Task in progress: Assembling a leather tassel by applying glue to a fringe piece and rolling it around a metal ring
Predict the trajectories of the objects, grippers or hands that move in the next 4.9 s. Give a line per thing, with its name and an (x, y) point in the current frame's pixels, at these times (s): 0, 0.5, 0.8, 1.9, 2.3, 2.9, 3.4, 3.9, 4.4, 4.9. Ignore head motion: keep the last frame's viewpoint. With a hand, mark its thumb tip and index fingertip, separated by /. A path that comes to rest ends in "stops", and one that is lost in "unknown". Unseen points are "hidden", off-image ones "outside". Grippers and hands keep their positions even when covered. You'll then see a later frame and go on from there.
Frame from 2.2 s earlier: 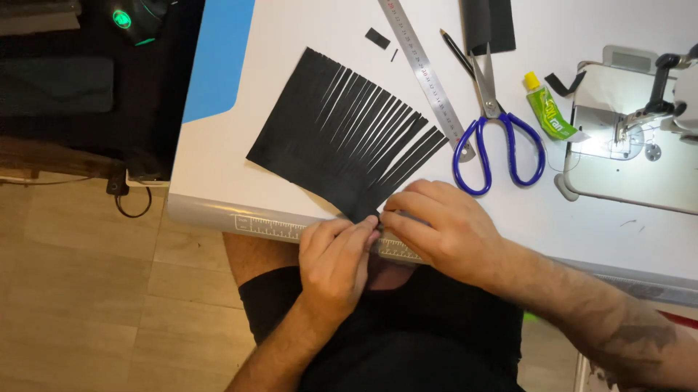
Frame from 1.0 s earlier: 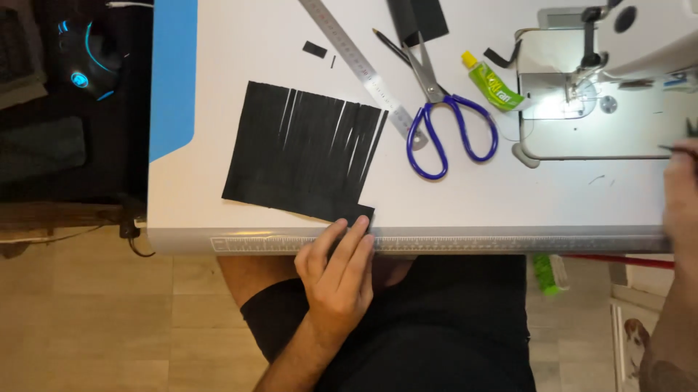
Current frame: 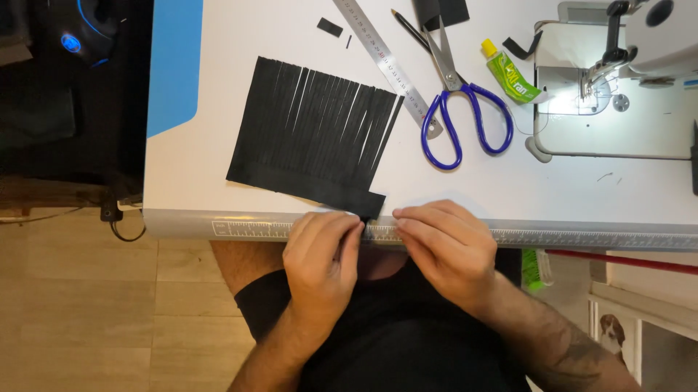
black leather fringe piece: (312, 136) (312, 131) (314, 130) (308, 131) (306, 133) (303, 136) (302, 137) (306, 122) (309, 120) (314, 122)
black leather tab with metal ring: (363, 222) hidden hidden hidden (359, 217) (355, 223) (349, 225) (341, 216) (336, 217) (339, 208)
left hand: (360, 220)/(360, 224) (365, 207)/(366, 207) (367, 208)/(365, 208) (365, 220)/(364, 212) (364, 221)/(361, 220) (358, 225)/(352, 225) (351, 229)/(343, 223) (334, 220)/(330, 209) (338, 216)/(330, 203) (331, 211)/(330, 212)
right hand: (398, 227)/(396, 226) (395, 222)/(391, 222) (394, 225)/(390, 225) (389, 229)/(381, 221) (379, 232)/(370, 221) (380, 222)/(362, 212) (355, 206)/(355, 213) (343, 208)/(348, 205) (347, 201)/(348, 206) (346, 195)/(349, 202)

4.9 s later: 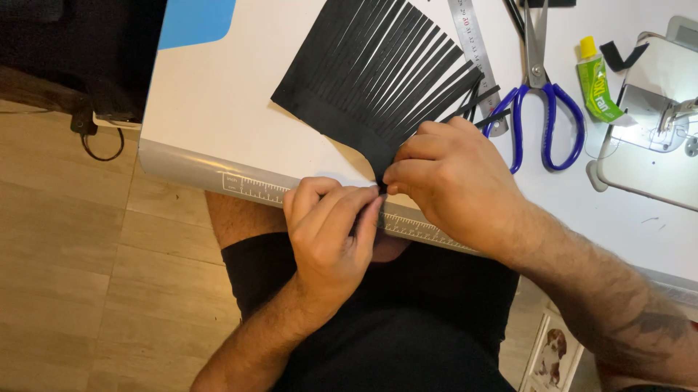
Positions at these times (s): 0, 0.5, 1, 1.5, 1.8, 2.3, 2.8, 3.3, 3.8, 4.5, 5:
black leather fringe piece: (373, 81) (375, 78) (378, 77) (375, 74) (371, 74) (369, 73) (370, 71) (367, 65) (369, 65) (367, 64) (364, 62)
black leather tab with metal ring: (382, 189) (381, 186) (373, 190) (372, 194) (369, 193) (365, 185) (365, 181) (360, 183) (356, 181) (354, 177) (349, 172)
left hand: (377, 192)/(376, 194) (378, 190)/(377, 193) (381, 187)/(371, 177) (382, 195)/(355, 155) (377, 195)/(354, 159) (380, 194)/(352, 155) (379, 190)/(351, 155) (380, 190)/(349, 153) (381, 191)/(349, 155) (384, 195)/(333, 141) (383, 194)/(330, 142)
right hand: (389, 175)/(389, 183) (385, 177)/(388, 181) (396, 168)/(383, 174) (384, 166)/(379, 177) (384, 164)/(377, 175) (382, 152)/(371, 167) (379, 137)/(376, 166) (375, 153)/(365, 164) (371, 156)/(366, 165) (369, 143)/(361, 161) (367, 134)/(363, 155)

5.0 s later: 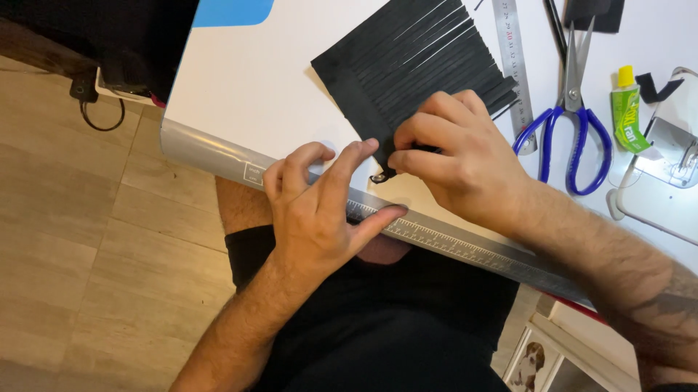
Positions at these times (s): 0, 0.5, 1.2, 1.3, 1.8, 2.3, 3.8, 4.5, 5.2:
black leather fringe piece: (410, 68) (408, 69) (412, 65) (410, 65) (406, 56) (406, 54) (398, 42) (398, 36) (393, 28)
black leather tab with metal ring: (378, 177) (377, 179) (374, 172) (373, 173) (367, 164) (363, 162) (350, 136) (344, 129) (339, 122)
left hand: (409, 203)/(365, 145) (410, 202)/(367, 145) (409, 203)/(365, 143) (409, 203)/(365, 142) (411, 208)/(343, 125) (408, 201)/(342, 122) (391, 174)/(321, 76) (392, 168)/(321, 76) (388, 166)/(318, 75)
right hand: (403, 141)/(395, 161) (409, 144)/(394, 160) (399, 140)/(391, 154) (397, 143)/(390, 155) (392, 126)/(381, 143) (390, 135)/(376, 137) (380, 103)/(365, 117) (378, 94)/(359, 109) (373, 81)/(343, 96)

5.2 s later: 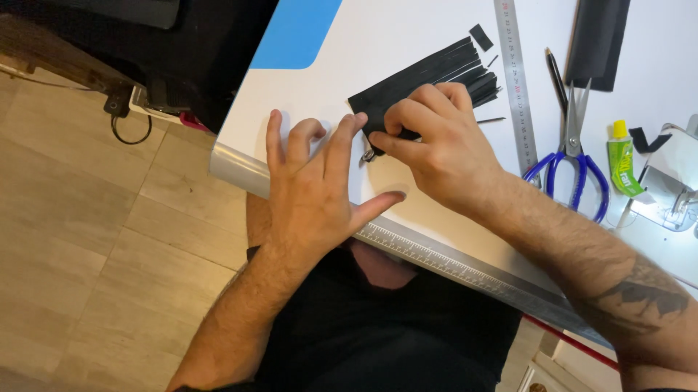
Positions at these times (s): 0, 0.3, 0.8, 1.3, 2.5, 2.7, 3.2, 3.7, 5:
black leather fringe piece: (420, 83) (418, 84) (417, 80) (417, 77) (406, 80) (411, 74) (409, 78) (405, 81) (454, 49)
black leather tab with metal ring: (368, 156) (366, 156) (365, 152) (360, 142) (355, 134) (355, 136) (351, 128) (349, 124) (364, 96)
left hand: (408, 196)/(355, 117) (408, 191)/(354, 115) (407, 190)/(355, 116) (407, 189)/(354, 115) (405, 184)/(345, 101) (404, 183)/(346, 101) (403, 182)/(344, 102) (398, 177)/(341, 98) (357, 100)/(356, 95)
right hand: (399, 124)/(373, 134) (389, 119)/(381, 140) (383, 116)/(384, 135) (396, 107)/(373, 122) (390, 90)/(374, 112) (393, 94)/(378, 115) (389, 93)/(370, 103) (386, 86)/(370, 98) (374, 84)/(376, 99)

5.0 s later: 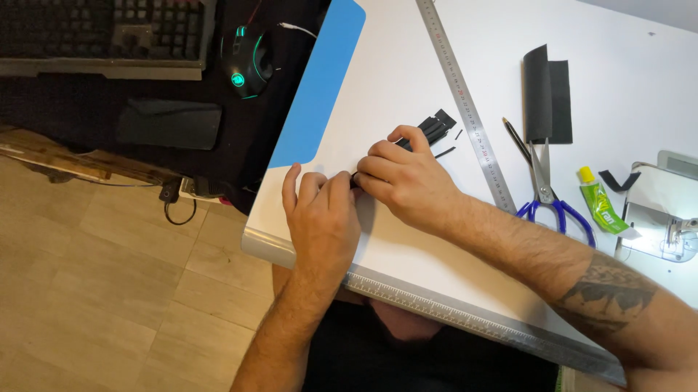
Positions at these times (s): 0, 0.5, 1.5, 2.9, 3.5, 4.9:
black leather fringe piece: (417, 138) (390, 177) (461, 360) (449, 353) (446, 354) (449, 341)
black leather tab with metal ring: (353, 180) (347, 173) (474, 331) (454, 310) (451, 318) (457, 299)
left hand: (349, 183)/(348, 180) (319, 192)/(291, 161) (477, 349)/(467, 334) (457, 347)/(444, 335) (435, 332)/(433, 327) (471, 324)/(443, 309)
right hand: (358, 172)/(364, 181) (369, 179)/(373, 170) (468, 345)/(460, 320) (446, 326)/(446, 302) (445, 333)/(446, 308) (458, 315)/(454, 293)

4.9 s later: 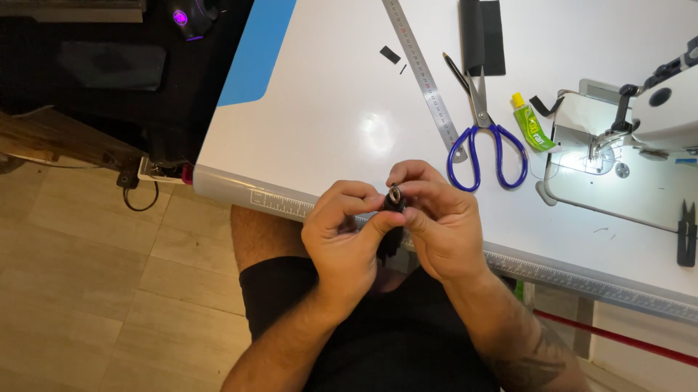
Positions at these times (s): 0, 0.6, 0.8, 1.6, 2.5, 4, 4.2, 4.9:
black leather fringe piece: (389, 233) (390, 226) (395, 228) (397, 232) (393, 249) (390, 243) (395, 241) (396, 235)
black leather tab with metal ring: (395, 194) (395, 175) (389, 175) (396, 179) (409, 196) (391, 183) (399, 187) (405, 195)
left hand: (407, 212)/(382, 204) (397, 197)/(385, 197) (396, 199)/(379, 195) (407, 204)/(363, 183) (409, 230)/(379, 183) (397, 205)/(364, 191) (399, 210)/(367, 195) (408, 215)/(381, 192)
right hand: (397, 210)/(394, 192) (406, 189)/(399, 178) (401, 183)/(392, 176) (406, 188)/(408, 184) (409, 215)/(389, 210) (408, 206)/(412, 187) (407, 209)/(406, 202) (415, 208)/(424, 205)

